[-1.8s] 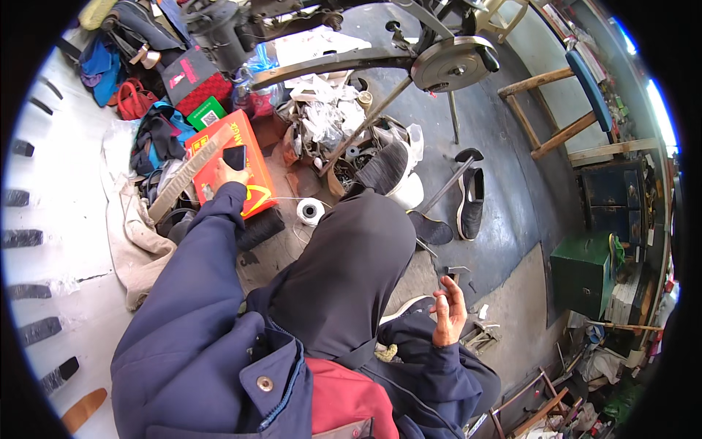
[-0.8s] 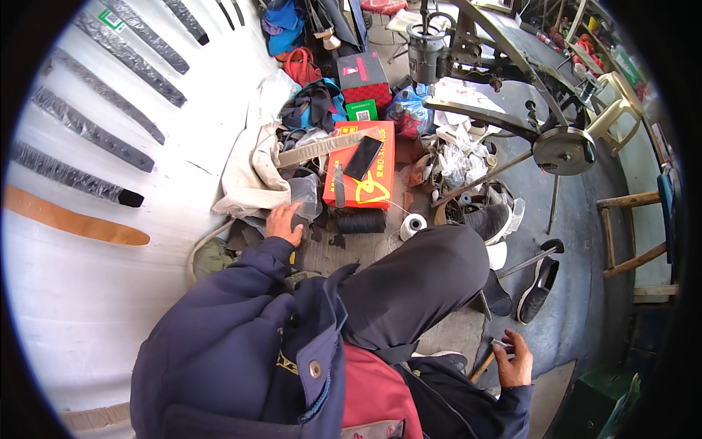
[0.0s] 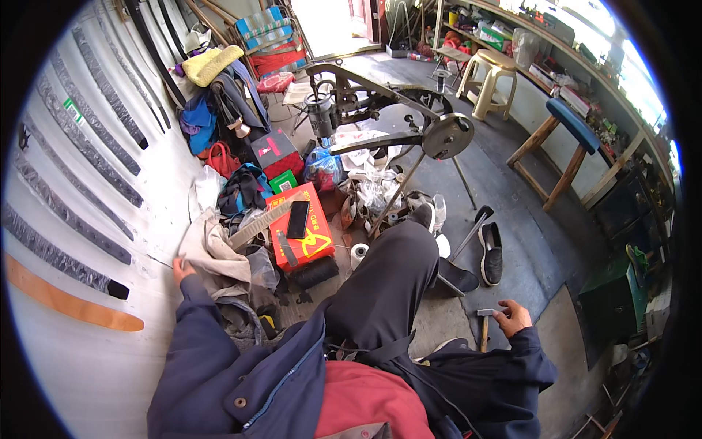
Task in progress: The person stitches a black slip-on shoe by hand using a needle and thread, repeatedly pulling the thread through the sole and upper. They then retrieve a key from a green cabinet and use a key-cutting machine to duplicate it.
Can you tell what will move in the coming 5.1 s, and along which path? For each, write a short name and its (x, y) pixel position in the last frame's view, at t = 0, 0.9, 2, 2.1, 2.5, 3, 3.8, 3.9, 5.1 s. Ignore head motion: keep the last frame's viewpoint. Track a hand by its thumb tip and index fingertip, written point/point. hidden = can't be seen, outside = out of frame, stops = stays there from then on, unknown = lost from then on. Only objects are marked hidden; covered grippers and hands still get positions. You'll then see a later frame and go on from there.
stained beige canvas cloth: (214, 252) (462, 311) (476, 331) (486, 332) (451, 342) (445, 349) (419, 343) stops
black slip-on shoe with white sole: (422, 216) (422, 216) (422, 216) (422, 216) (422, 216) (422, 216) (405, 234) (405, 233) (472, 236)
left hand: (185, 261)/(181, 256) (442, 415)/(463, 421) (353, 271)/(369, 266) (357, 261)/(371, 255) (378, 366)/(385, 364) (468, 290)/(481, 263) (400, 258)/(395, 246) (401, 258)/(396, 246) (474, 237)/(486, 230)
right hand: (495, 315)/(501, 306) (534, 338)/(532, 329) (585, 356)/(588, 349) (594, 353)/(598, 346) (532, 428)/(550, 421) (542, 350)/(561, 334) (504, 312)/(511, 306) (503, 312)/(511, 306) (507, 309)/(507, 298)

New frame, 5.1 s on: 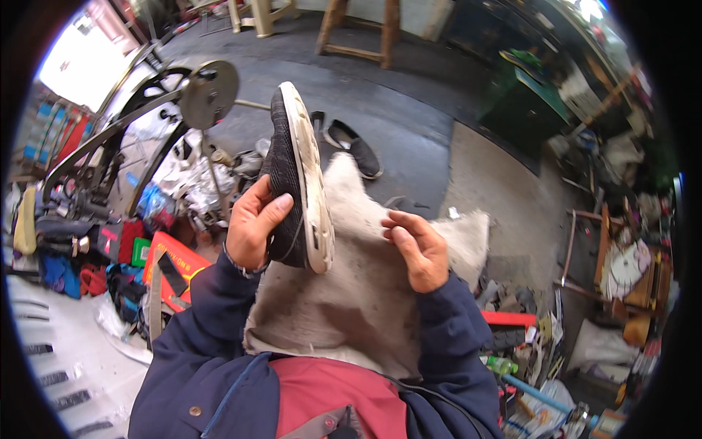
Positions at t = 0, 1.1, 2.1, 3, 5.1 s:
black slip-on shoe with white sole: (297, 181) (400, 225) (374, 232) (394, 261) (404, 286)
left hand: (286, 198)/(297, 174) (377, 286)/(384, 238) (375, 276)/(389, 239) (213, 228)/(218, 219) unknown
right hand: (397, 231)/(389, 214) (409, 254)/(409, 260) (516, 285)/(530, 271) (481, 227)/(446, 207) (452, 245)/(424, 228)

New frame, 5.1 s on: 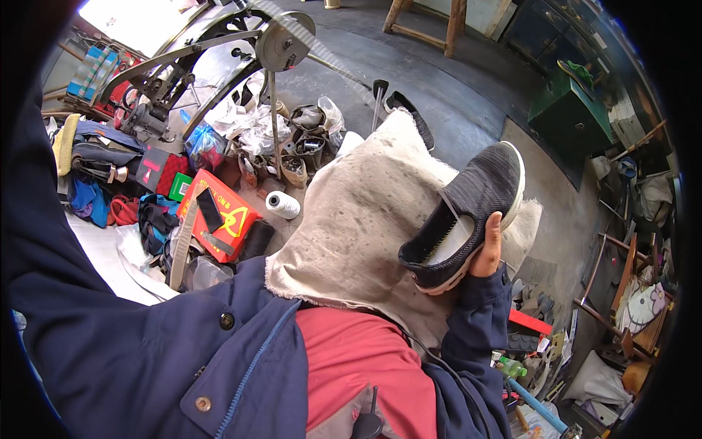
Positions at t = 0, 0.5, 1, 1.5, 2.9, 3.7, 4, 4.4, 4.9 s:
black slip-on shoe with white sole: (466, 217) (465, 218) (460, 214) (459, 206) (421, 196) (403, 206) (409, 208) (403, 202) (424, 206)
white stitching thread: hidden (362, 125) (410, 187) (410, 183) (454, 242) (458, 257) stops
right hand: (499, 212)/(474, 196) (500, 216)/(469, 200) (490, 215)/(467, 203) (488, 209)/(462, 197) (475, 267)/(473, 267) (431, 300)/(430, 305) (447, 273)/(449, 272) (444, 266)/(450, 266) (456, 265)/(458, 264)

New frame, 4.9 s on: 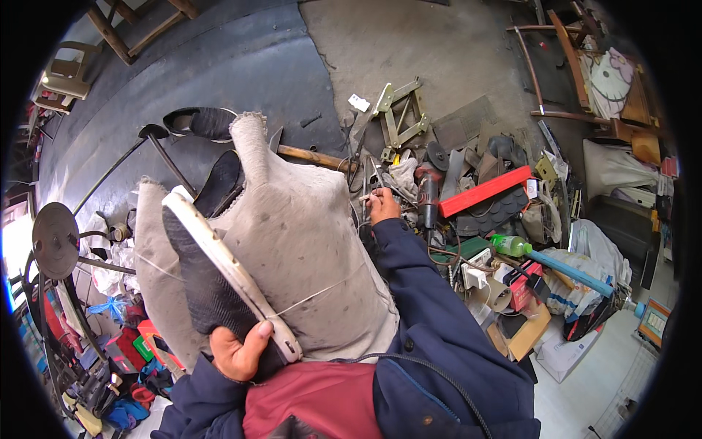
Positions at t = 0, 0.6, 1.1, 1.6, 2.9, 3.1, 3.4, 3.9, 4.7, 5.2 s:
black slip-on shoe with white sole: (228, 280) (224, 289) (222, 294) (227, 286) (242, 265) (236, 268) (232, 274) (246, 283) (247, 263) (245, 266)
white stitching thread: (307, 299) (307, 299) (307, 299) (307, 299) hidden hidden hidden (175, 297) (179, 324) (174, 281)
small stitching awl: (370, 198) (302, 346) (281, 337) (283, 325) hidden hidden hidden (298, 297) (288, 291) (288, 298)
left hand: (262, 325)/(269, 320) (242, 314)/(259, 299) (239, 319)/(249, 296) (268, 331)/(264, 288) (267, 322)/(268, 305) (259, 326)/(263, 300) (232, 335)/(232, 315) (234, 338)/(227, 334) (191, 352)/(204, 352) (248, 300)/(256, 296)
right hand: (371, 196)/(373, 192) (310, 339)/(284, 318) (299, 342)/(270, 325) (315, 333)/(279, 320) (281, 318)/(279, 310) (284, 315)/(281, 309) (291, 309)/(287, 302) (305, 300)/(298, 291) (297, 298)/(291, 290) (292, 306)/(291, 291)

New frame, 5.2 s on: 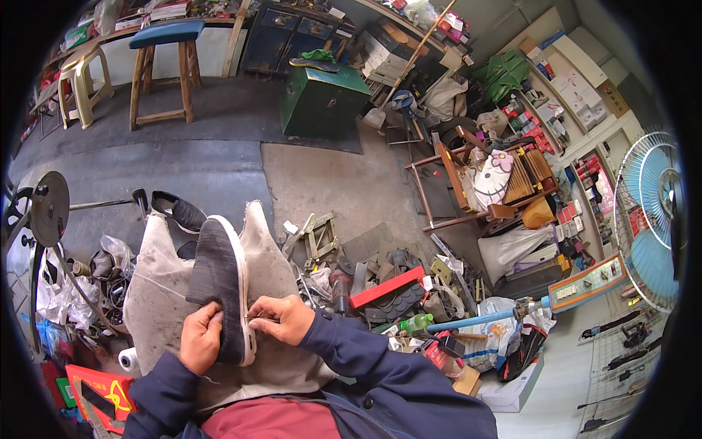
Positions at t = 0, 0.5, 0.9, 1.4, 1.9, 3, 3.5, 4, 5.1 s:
black slip-on shoe with white sole: (224, 289) (228, 288) (231, 287) (219, 292) (213, 293) (210, 289) (209, 296) stops
white stitching thread: (162, 289) (166, 292) (167, 295) (160, 291) (251, 305) (241, 318) (219, 310) (233, 318) (232, 313)
small stitching awl: (249, 319) (260, 315) (269, 312) (268, 333) (260, 324) (249, 333) (253, 340) (259, 326) (283, 315)
left hand: (220, 316)/(225, 315) (229, 325)/(237, 320) (233, 330)/(243, 326) (233, 323)/(232, 320) (225, 318)/(226, 313) (237, 336)/(242, 325) (224, 322)/(223, 317) (223, 321)/(224, 320) (210, 310)/(220, 308)
right hand: (253, 323)/(252, 314) (251, 322)/(260, 313) (259, 324)/(289, 312) (275, 342)/(252, 305) (241, 343)/(261, 333) (258, 330)/(246, 332) (264, 345)/(258, 337) (259, 329)/(259, 321) (282, 294)/(273, 309)

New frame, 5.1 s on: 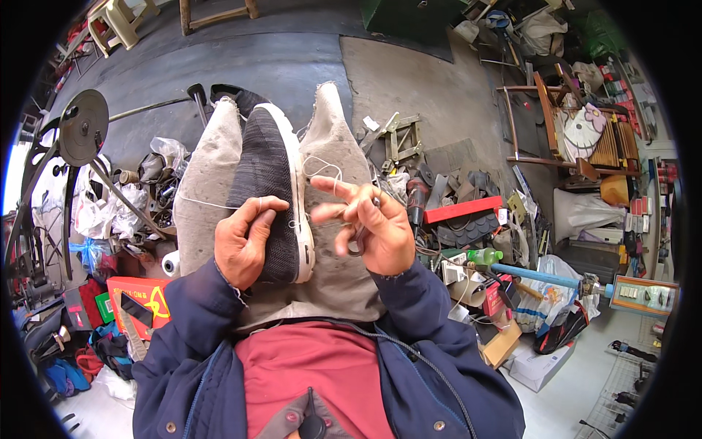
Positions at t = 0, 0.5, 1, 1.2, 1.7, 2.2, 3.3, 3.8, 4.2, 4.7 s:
white stitching thread: (296, 214) (234, 224) (216, 240) (217, 244) (203, 227) (203, 227) (203, 227) (203, 227) (203, 227) (252, 223)
small stitching awl: (363, 223) (322, 239) (315, 239) (316, 239) (419, 206) (311, 252) (304, 243) (302, 240) (312, 235) (314, 224)
left hand: (269, 210)/(282, 207) (148, 200)/(168, 192) (117, 232)/(128, 224) (114, 244)/(127, 251) (178, 255)/(161, 230) (288, 249)/(287, 225) (290, 249)/(289, 243) (292, 250)/(291, 243) (287, 230)/(296, 222) (234, 220)/(235, 229)
right hand: (366, 196)/(351, 214) (291, 248)/(322, 239) (287, 243)/(314, 239) (291, 243)/(314, 237) (414, 211)/(415, 195) (323, 271)/(309, 239) (318, 250)/(303, 240) (307, 245)/(305, 242) (319, 238)/(314, 236) (321, 230)/(316, 225)

